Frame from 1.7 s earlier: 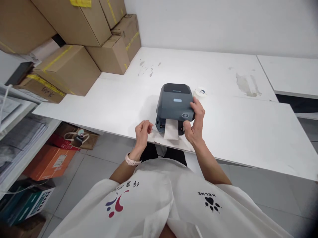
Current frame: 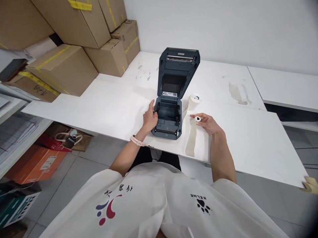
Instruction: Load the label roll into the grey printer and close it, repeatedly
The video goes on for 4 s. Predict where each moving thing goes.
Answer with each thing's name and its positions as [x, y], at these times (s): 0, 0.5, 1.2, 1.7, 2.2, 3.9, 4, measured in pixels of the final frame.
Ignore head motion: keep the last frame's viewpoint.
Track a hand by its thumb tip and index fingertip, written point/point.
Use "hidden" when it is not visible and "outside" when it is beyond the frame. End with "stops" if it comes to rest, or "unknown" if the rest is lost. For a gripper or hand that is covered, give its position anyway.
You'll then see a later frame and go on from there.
large wide white label roll: [194, 102] [194, 102] [166, 108] [167, 111] stops
left hand: [158, 113]/[155, 100] [155, 114]/[155, 101] [155, 114]/[154, 100] [155, 113]/[154, 102] [158, 114]/[154, 105] [159, 128]/[152, 120] [156, 134]/[151, 130]
right hand: [196, 123]/[195, 116] [196, 109]/[201, 97] [167, 116]/[165, 106] [161, 131]/[158, 122] [158, 138]/[156, 128] unknown

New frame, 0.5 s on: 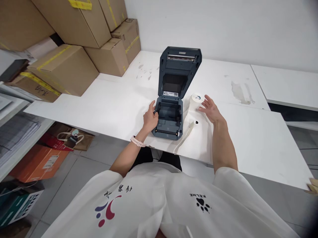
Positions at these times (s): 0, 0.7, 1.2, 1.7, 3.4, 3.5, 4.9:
grey label printer: [171, 97] [171, 97] [171, 97] [171, 97] [171, 97] [171, 97] [169, 115]
large wide white label roll: [195, 102] [166, 108] [168, 112] stops
left hand: [156, 114]/[155, 101] [156, 114]/[155, 101] [156, 113]/[154, 102] [159, 115]/[155, 106] [159, 129]/[153, 120] [157, 135]/[151, 131] [146, 127]/[152, 116]
right hand: [197, 110]/[202, 97] [168, 116]/[166, 106] [161, 131]/[158, 123] [159, 138]/[156, 129] unknown

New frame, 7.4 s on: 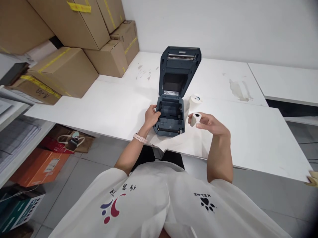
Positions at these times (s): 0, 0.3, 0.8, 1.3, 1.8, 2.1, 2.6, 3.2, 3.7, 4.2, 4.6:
grey label printer: [172, 95] [172, 95] [172, 95] [172, 95] [172, 95] [172, 95] [171, 113] [171, 114] [170, 114] [170, 114] [172, 106]
small narrow white label roll: [195, 119] [167, 109] [169, 114] stops
left hand: [158, 113]/[158, 107] [158, 113]/[158, 107] [163, 113]/[159, 105] [164, 112]/[160, 105] [164, 114]/[158, 109] [168, 134]/[156, 119] [150, 117]/[149, 110] [165, 124]/[155, 114] [171, 142]/[170, 147] [160, 136]/[163, 146] [153, 117]/[153, 115]
right hand: [193, 124]/[187, 117] [170, 111]/[164, 107] [171, 128]/[164, 126] [167, 139]/[164, 129] [171, 145]/[166, 136] [208, 64]/[209, 51] [192, 108]/[176, 111] [179, 121]/[176, 115] [177, 127]/[171, 121] [174, 130]/[174, 118] [192, 101]/[199, 74]

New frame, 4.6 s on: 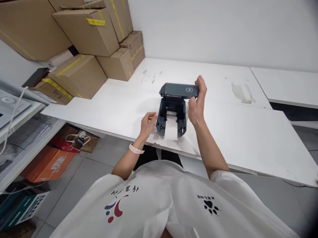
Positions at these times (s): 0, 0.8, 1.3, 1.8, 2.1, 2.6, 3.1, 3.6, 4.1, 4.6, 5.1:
grey label printer: [174, 106] [175, 96] [175, 96] [175, 96] [175, 96] [175, 96] [175, 96] [175, 96] [175, 96] [174, 108] [173, 114]
small narrow white label roll: [171, 115] [170, 113] [204, 119] stops
large wide white label roll: [197, 103] [197, 103] [197, 103] [198, 103] [199, 97] [170, 109] stops
left hand: [157, 116]/[157, 115] [160, 113]/[160, 100] [160, 113]/[162, 101] [161, 113]/[161, 100] [160, 114]/[160, 101] [160, 113]/[160, 101] [162, 112]/[161, 103] [162, 112]/[162, 103] [167, 125]/[160, 116] [152, 118]/[152, 113] [164, 120]/[158, 114]
right hand: [192, 99]/[199, 76] [169, 115]/[165, 113] [203, 122]/[201, 117] [196, 108]/[199, 96] [196, 99]/[191, 93] [168, 115]/[166, 105] [167, 133]/[164, 127] [164, 134]/[163, 126] [200, 83]/[199, 78] [192, 101]/[184, 103] [180, 121]/[185, 114]

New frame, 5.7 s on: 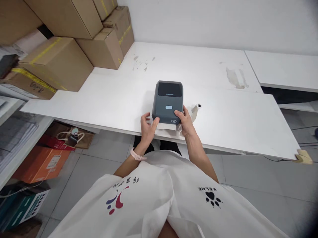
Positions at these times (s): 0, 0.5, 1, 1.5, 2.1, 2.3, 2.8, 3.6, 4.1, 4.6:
grey label printer: [168, 102] [168, 102] [168, 102] [169, 102] [170, 84] stops
small narrow white label roll: [198, 107] [198, 107] [198, 107] [198, 107] [198, 107] [198, 107] [198, 107] [198, 107] [193, 108] [163, 101]
large wide white label roll: [168, 99] [168, 99] [168, 99] [168, 99] [168, 99] [168, 99] [166, 99] [194, 88] stops
left hand: [157, 117]/[150, 114] [166, 127]/[162, 132] [152, 121]/[156, 125] [151, 114]/[152, 105] [156, 102]/[154, 94] [156, 103]/[155, 97] stops
right hand: [175, 110]/[180, 104] [173, 109]/[183, 99] [171, 106]/[183, 94] [186, 111]/[184, 103] [190, 46]/[198, 33] [186, 50]/[202, 28] [165, 106]/[160, 95] [190, 94]/[192, 82] [192, 112]/[190, 110] [163, 102]/[162, 100]

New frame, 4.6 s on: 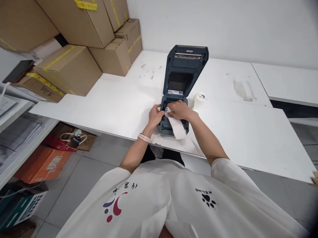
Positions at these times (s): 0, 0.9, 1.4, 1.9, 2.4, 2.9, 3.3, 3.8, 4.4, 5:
grey label printer: [176, 94] [176, 94] [176, 94] [177, 97] [175, 113] [176, 113] [176, 113] [177, 111] [177, 95] [177, 94]
left hand: [162, 113]/[162, 106] [167, 112]/[164, 106] [168, 124]/[161, 115] [165, 132]/[158, 119] [170, 120]/[162, 110] [165, 133]/[162, 134] [173, 137]/[171, 147] [150, 124]/[153, 126] [168, 111]/[163, 104] [162, 113]/[162, 101]
right hand: [169, 112]/[168, 110] [164, 135]/[163, 127] [176, 130]/[172, 130] [222, 53]/[199, 54] [184, 122]/[180, 119] [186, 122]/[180, 120] [179, 124]/[175, 120] [182, 132]/[189, 115] [205, 60]/[215, 40] [171, 118]/[166, 114]

